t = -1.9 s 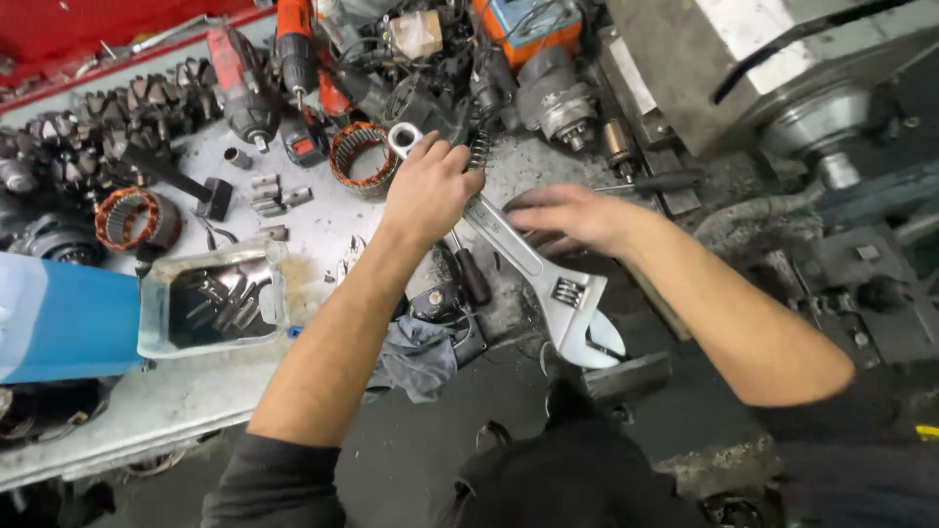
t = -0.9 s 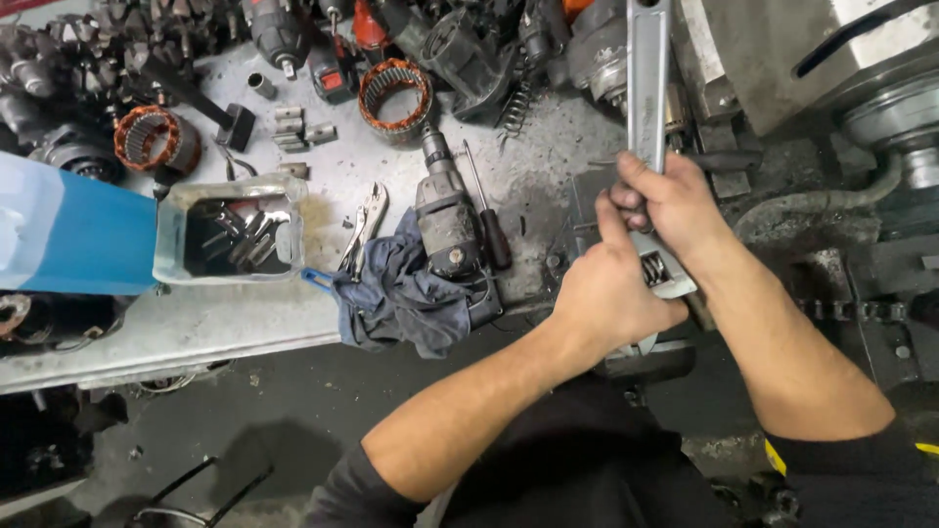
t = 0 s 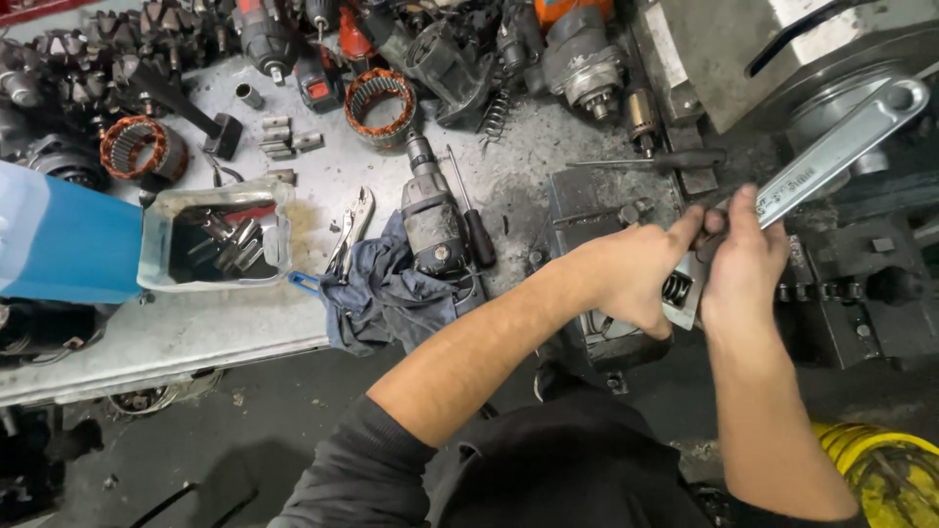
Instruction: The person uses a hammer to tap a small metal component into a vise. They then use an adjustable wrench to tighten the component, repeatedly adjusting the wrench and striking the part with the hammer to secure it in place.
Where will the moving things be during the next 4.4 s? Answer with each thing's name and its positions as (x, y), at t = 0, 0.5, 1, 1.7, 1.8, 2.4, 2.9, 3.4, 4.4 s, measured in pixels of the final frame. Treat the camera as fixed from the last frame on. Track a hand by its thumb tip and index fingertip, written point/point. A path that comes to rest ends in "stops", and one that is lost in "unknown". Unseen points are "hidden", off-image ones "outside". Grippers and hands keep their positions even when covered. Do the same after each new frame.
large silver adjustable wrench: (778, 198) (776, 222) (801, 316) (750, 414) (735, 432) (592, 468) (503, 420) (482, 383) (456, 373)
left hand: (659, 328)/(692, 204) (663, 351)/(706, 245) (646, 365)/(740, 334) (714, 437)/(720, 408) (713, 425)/(704, 415) (601, 433)/(592, 434) (535, 377)/(565, 353) (527, 396)/(512, 362) (524, 368)/(502, 339)
right hand: (758, 191)/(747, 206) (817, 225)/(818, 140) (883, 328)/(878, 291) (826, 498)/(839, 486) outside/(799, 518) (582, 510)/outside (461, 434)/(441, 458) (546, 429)/(555, 407) (617, 331)/(609, 304)

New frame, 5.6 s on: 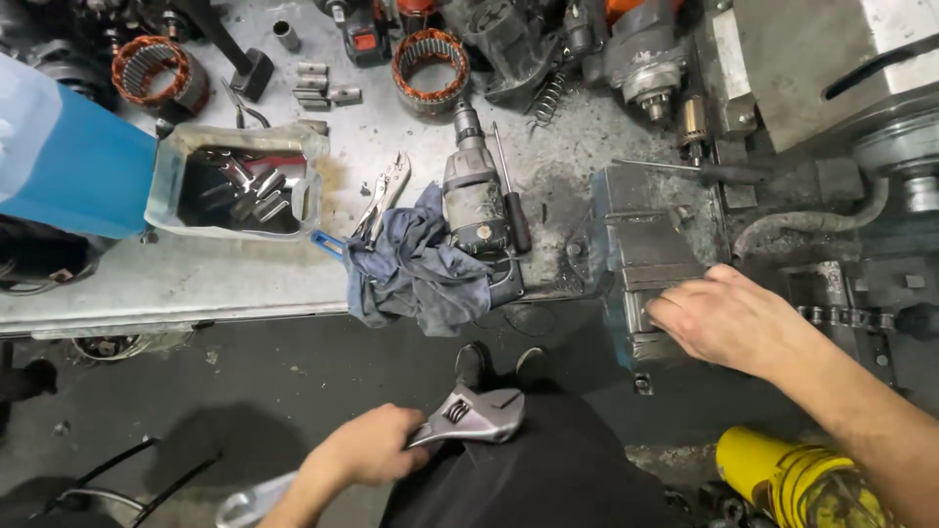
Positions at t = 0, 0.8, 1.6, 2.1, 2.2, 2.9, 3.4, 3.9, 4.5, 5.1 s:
large silver adjustable wrench: (374, 455) (390, 442) (393, 443) (390, 442) (390, 442) (394, 442) (390, 447) (476, 333) (645, 285) (648, 287)
small metal pin: hidden (663, 312) (661, 308) (670, 311) (670, 312) (674, 313) (674, 309) (673, 296) hidden hidden
left hand: (418, 462)/(411, 449) (426, 448)/(425, 438) (429, 443)/(429, 436) (426, 443)/(430, 435) (427, 443)/(430, 436) (430, 440)/(432, 435) (425, 451)/(422, 439) (508, 350)/(499, 335) (694, 317)/(667, 273) (687, 301)/(660, 276)
right hand: (671, 328)/(661, 317) (653, 320)/(654, 306) (647, 316)/(652, 296) (653, 316)/(677, 297) (657, 318)/(669, 299) (657, 319)/(685, 292) (661, 309)/(672, 308) (672, 309)/(673, 284) (670, 312)/(672, 304) (679, 312)/(683, 297)

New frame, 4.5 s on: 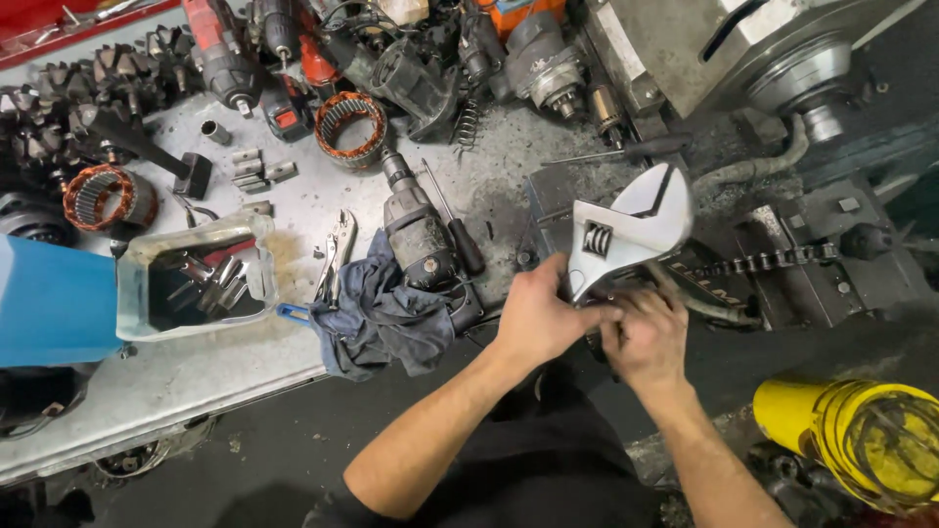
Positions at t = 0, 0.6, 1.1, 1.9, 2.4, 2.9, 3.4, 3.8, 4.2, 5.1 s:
large silver adjustable wrench: (558, 301) (565, 300) (566, 298) (401, 262) (410, 252) (435, 245) (455, 251) stops
wooden-handled ball-peen hammer: (663, 279) (663, 279) (663, 279) (663, 279) (685, 142) (673, 160) (768, 200) hidden hidden hidden
left hand: (616, 316)/(584, 278) (610, 301)/(580, 282) (612, 301)/(584, 281) (457, 234)/(413, 234) (456, 222)/(413, 222) (469, 223)/(437, 217) (509, 256)/(495, 237) (620, 309)/(625, 291) stops
right hand: (606, 310)/(606, 302) (616, 307)/(616, 291) (614, 306)/(623, 309) (702, 312)/(705, 300) (665, 284)/(678, 250) (647, 274)/(657, 246) (723, 295)/(729, 302) (708, 374)/(702, 362) (692, 395)/(715, 398) (682, 391)/(713, 410)

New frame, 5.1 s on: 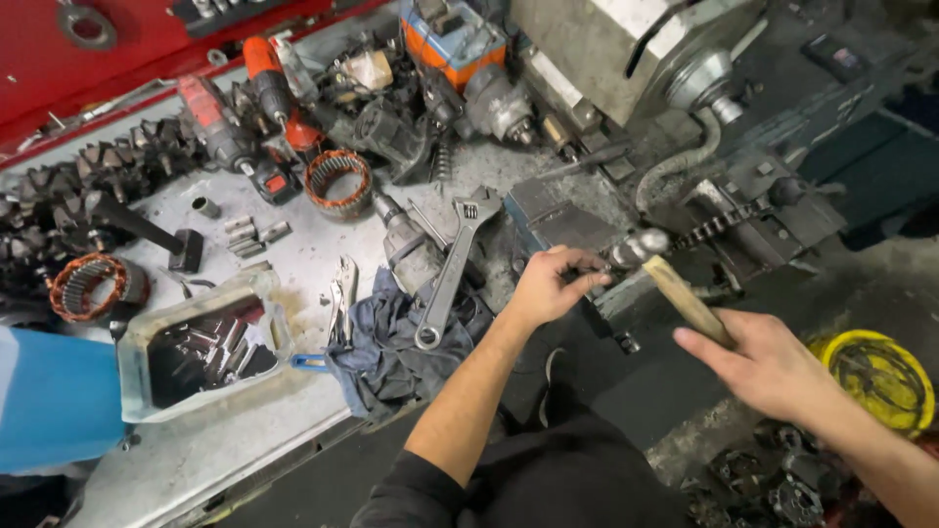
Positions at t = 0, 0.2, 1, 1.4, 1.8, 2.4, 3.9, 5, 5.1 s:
wooden-handled ball-peen hammer: (687, 301) (781, 302) (866, 390) (790, 412) (816, 402) (798, 390) (818, 473) outside (804, 421)
small metal pin: (602, 270) (606, 268) (582, 241) (588, 247) (590, 247) (596, 256) stops
left hand: (609, 282)/(602, 264) (617, 275)/(611, 257) (592, 251)/(581, 242) (596, 259)/(589, 245) (598, 259)/(590, 244) (601, 263)/(596, 252) (603, 274)/(595, 263) stops
right hand: (679, 333)/(709, 347) (685, 319)/(711, 335) (672, 305)/(685, 311) (654, 299)/(670, 306) (662, 298)/(680, 309) (676, 303)/(704, 316) (682, 335)/(709, 357) (717, 300)/(723, 325) (674, 313)/(687, 334)

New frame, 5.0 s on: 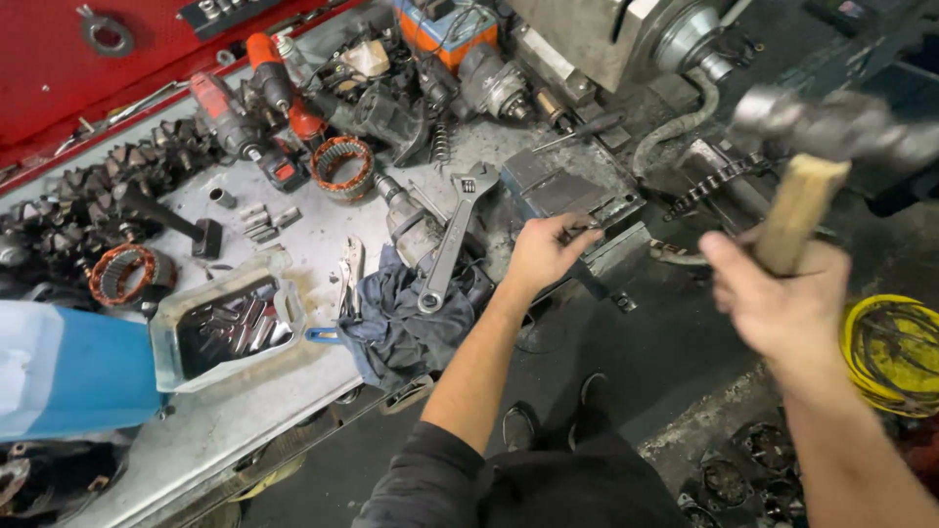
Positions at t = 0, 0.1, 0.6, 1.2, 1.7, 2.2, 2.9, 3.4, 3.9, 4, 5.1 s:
wooden-handled ball-peen hammer: (795, 213) (676, 252) (647, 267) (692, 252) (668, 164) (687, 175) (665, 234) (690, 204) (729, 201) (708, 209) (699, 195)
small metal pin: (590, 226) (589, 229) (587, 231) (587, 238) (589, 247) stops
left hand: (598, 236)/(590, 222) (599, 237)/(588, 223) (599, 242)/(591, 227) (598, 249)/(586, 235) (511, 267)/(505, 256) (592, 257)/(586, 246) (591, 259)/(589, 245) (589, 261)/(586, 250) (564, 234)/(565, 219) (592, 260)/(586, 244) (585, 265)/(578, 239)
right hand: (697, 251)/(706, 277) (660, 270)/(674, 291) (654, 284)/(675, 293) (685, 291)/(716, 311) (658, 215)/(684, 229) (692, 269)/(735, 273) (693, 296)/(723, 298) (686, 281)/(724, 292) (744, 279)/(781, 291) (722, 277)/(767, 294) (712, 265)/(745, 277)

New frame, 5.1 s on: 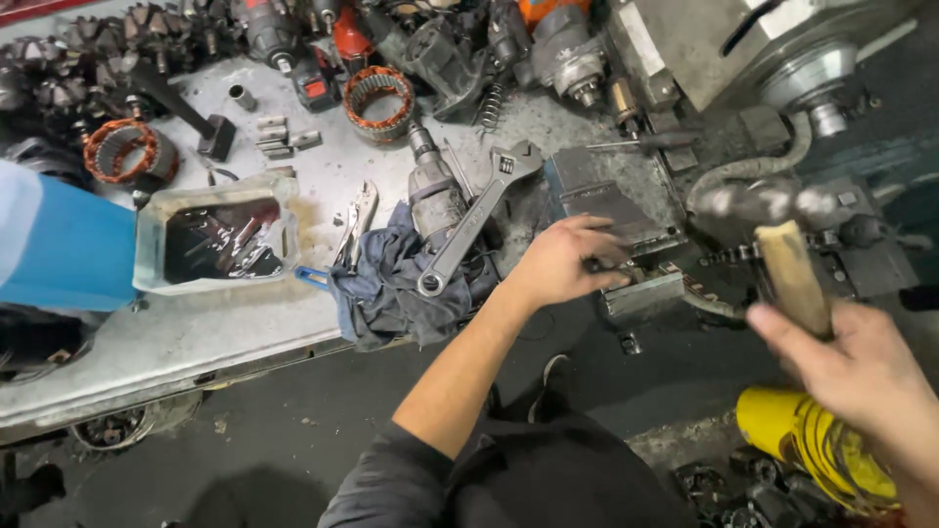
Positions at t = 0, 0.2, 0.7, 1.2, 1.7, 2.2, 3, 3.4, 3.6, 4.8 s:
large silver adjustable wrench: (474, 220) (474, 220) (474, 220) (472, 216) (493, 220) (697, 393) (737, 409) (717, 421) (722, 424) (722, 427)
wooden-handled ball-peen hammer: (794, 279) (724, 230) (644, 224) (685, 252) stops
small metal pin: (619, 264) (625, 264) (638, 264) (638, 264) (638, 264) (638, 264) (638, 264) (638, 264) (638, 264) hidden
left hand: (618, 284)/(620, 255) (532, 256)/(521, 232) (353, 271)/(347, 267) (459, 267)/(432, 242) (478, 296)/(458, 270) (611, 482)/(615, 448) (698, 370)/(709, 331) (687, 314)/(691, 307) (686, 310)/(692, 306) (683, 301)/(700, 288)
right hand: (751, 322)/(781, 344) (724, 260)/(755, 263) (661, 244)/(681, 225) (737, 359)/(753, 357) (706, 412)/(708, 399) (821, 370)/(680, 379) (697, 396)/(708, 354) (682, 372)/(679, 344) (685, 365)/(681, 344) (678, 346)/(672, 337)

